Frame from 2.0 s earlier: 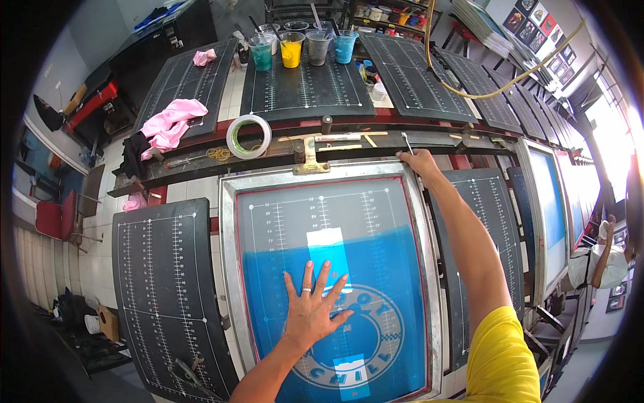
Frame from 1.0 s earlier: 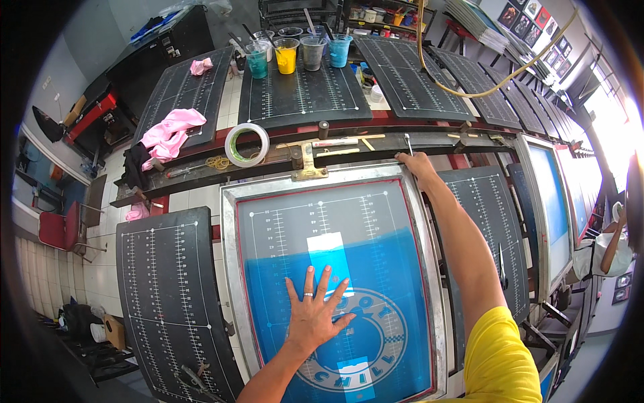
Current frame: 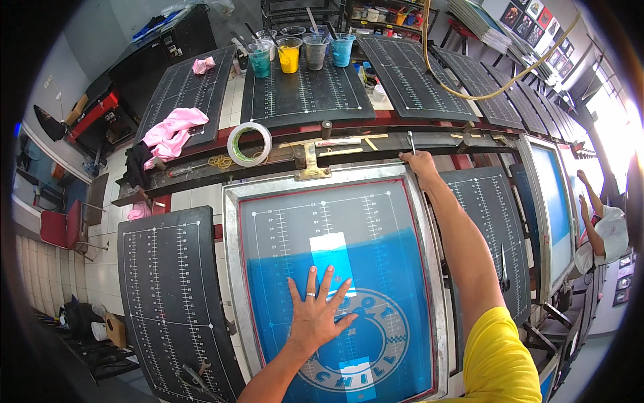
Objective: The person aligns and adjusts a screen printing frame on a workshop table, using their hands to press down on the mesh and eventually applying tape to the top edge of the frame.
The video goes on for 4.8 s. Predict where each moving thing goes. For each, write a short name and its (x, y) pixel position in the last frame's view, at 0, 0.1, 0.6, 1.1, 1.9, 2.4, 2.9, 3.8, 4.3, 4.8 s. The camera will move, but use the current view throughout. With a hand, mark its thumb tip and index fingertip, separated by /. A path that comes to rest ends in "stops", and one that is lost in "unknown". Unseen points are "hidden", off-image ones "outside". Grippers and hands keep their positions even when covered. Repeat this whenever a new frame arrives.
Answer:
small silver wrench: (413, 145) (411, 146) (413, 147) (410, 147) (412, 147) (412, 147) (424, 146) (248, 168) (240, 178) hidden
right hand: (400, 155)/(400, 160) (400, 155)/(400, 160) (403, 153)/(401, 157) (402, 155)/(400, 162) (400, 154)/(398, 159) (406, 153)/(401, 159) (420, 154)/(415, 155) (254, 175)/(256, 170) (254, 174)/(255, 172) (228, 177)/(225, 176)

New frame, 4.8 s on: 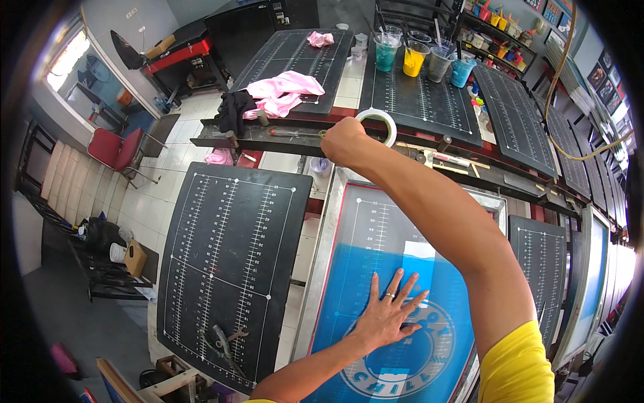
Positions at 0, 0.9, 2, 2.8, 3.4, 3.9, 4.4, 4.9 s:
small silver wrench: hidden hidden hidden hidden hidden hidden (370, 159) (448, 264)
right hand: (339, 155)/(334, 152) (369, 168)/(370, 167) (365, 168)/(364, 165) (357, 166)/(368, 171) (367, 156)/(368, 153) (335, 155)/(332, 154) (373, 169)/(378, 160) (444, 268)/(442, 254)

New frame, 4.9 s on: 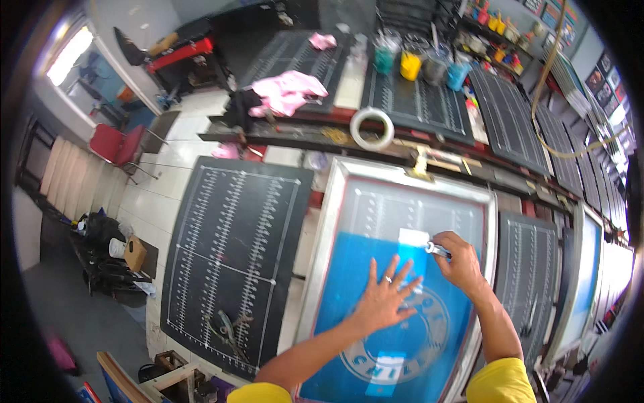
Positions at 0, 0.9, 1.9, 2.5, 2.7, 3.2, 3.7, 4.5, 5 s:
small silver wrench: (440, 251) (420, 305) (418, 307) (419, 307) (418, 307) (418, 308) (417, 306) (421, 305) (416, 301)
left hand: (415, 311)/(421, 277) (413, 312)/(417, 278) (332, 154)/(330, 159) (338, 153)/(336, 157) (336, 153)/(333, 156) (341, 153)/(337, 158) (338, 155)/(333, 159) (339, 153)/(330, 164) (298, 312)/(290, 300)
right hand: (435, 255)/(434, 242) (415, 326)/(427, 284) (413, 328)/(427, 285) (414, 328)/(427, 286) (414, 329)/(427, 287) (412, 330)/(426, 288) (415, 327)/(427, 284) (417, 326)/(428, 283) (413, 320)/(426, 279)

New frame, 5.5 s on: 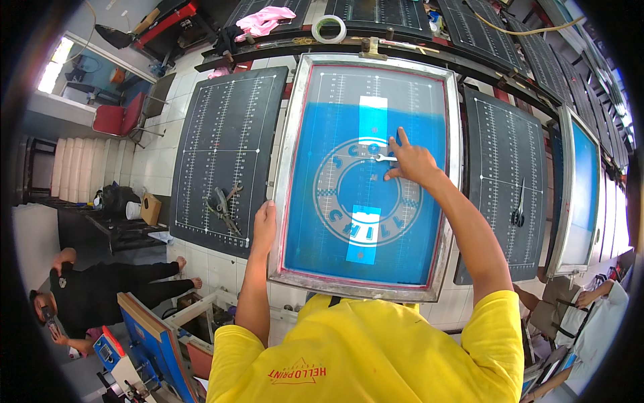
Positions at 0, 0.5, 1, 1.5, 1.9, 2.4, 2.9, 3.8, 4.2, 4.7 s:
small silver wrench: (387, 158) (390, 158) (389, 161) (386, 162) (390, 162) (489, 164) (496, 175) stops
left hand: (271, 202)/(277, 201) (272, 199)/(281, 202) (273, 204)/(274, 202) (370, 164)/(374, 140) (377, 166)/(380, 140) stops
right hand: (389, 180)/(394, 138) (389, 181)/(394, 137) (388, 185)/(395, 143) (387, 186)/(394, 145) (388, 184)/(395, 146) (490, 168)/(494, 169) (472, 153)/(471, 150) (466, 123)/(463, 127) (400, 215)/(411, 178) (375, 263)/(378, 217)

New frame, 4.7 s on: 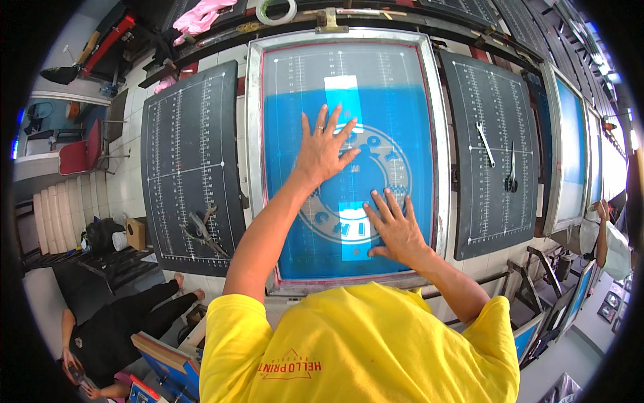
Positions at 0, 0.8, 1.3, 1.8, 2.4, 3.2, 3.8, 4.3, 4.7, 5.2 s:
left hand: (358, 151)/(354, 121) (357, 153)/(354, 123) (358, 154)/(354, 123) (357, 155)/(354, 123) (356, 153)/(353, 122) (357, 152)/(354, 121) (356, 157)/(353, 126) (358, 159)/(354, 128) (325, 61)/(317, 49) (323, 40)/(318, 33)
right hand: (372, 256)/(367, 208) (474, 106)/(464, 98) (469, 70)/(444, 73) (448, 62)/(431, 70) (416, 99)/(429, 82) (365, 202)/(373, 167) (418, 108)/(422, 98) (429, 37)/(429, 35) (354, 35)/(355, 28) (341, 37)/(341, 29)

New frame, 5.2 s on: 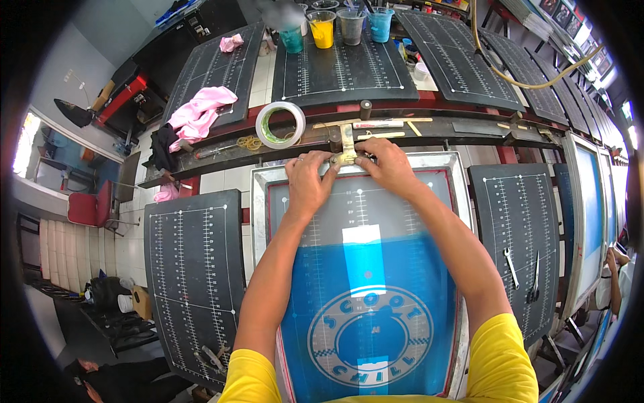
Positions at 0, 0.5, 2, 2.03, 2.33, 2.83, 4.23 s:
right hand: (357, 161)/(358, 149) (359, 163)/(356, 149) (373, 160)/(365, 149) (372, 161)/(364, 150) (368, 160)/(368, 153) stops

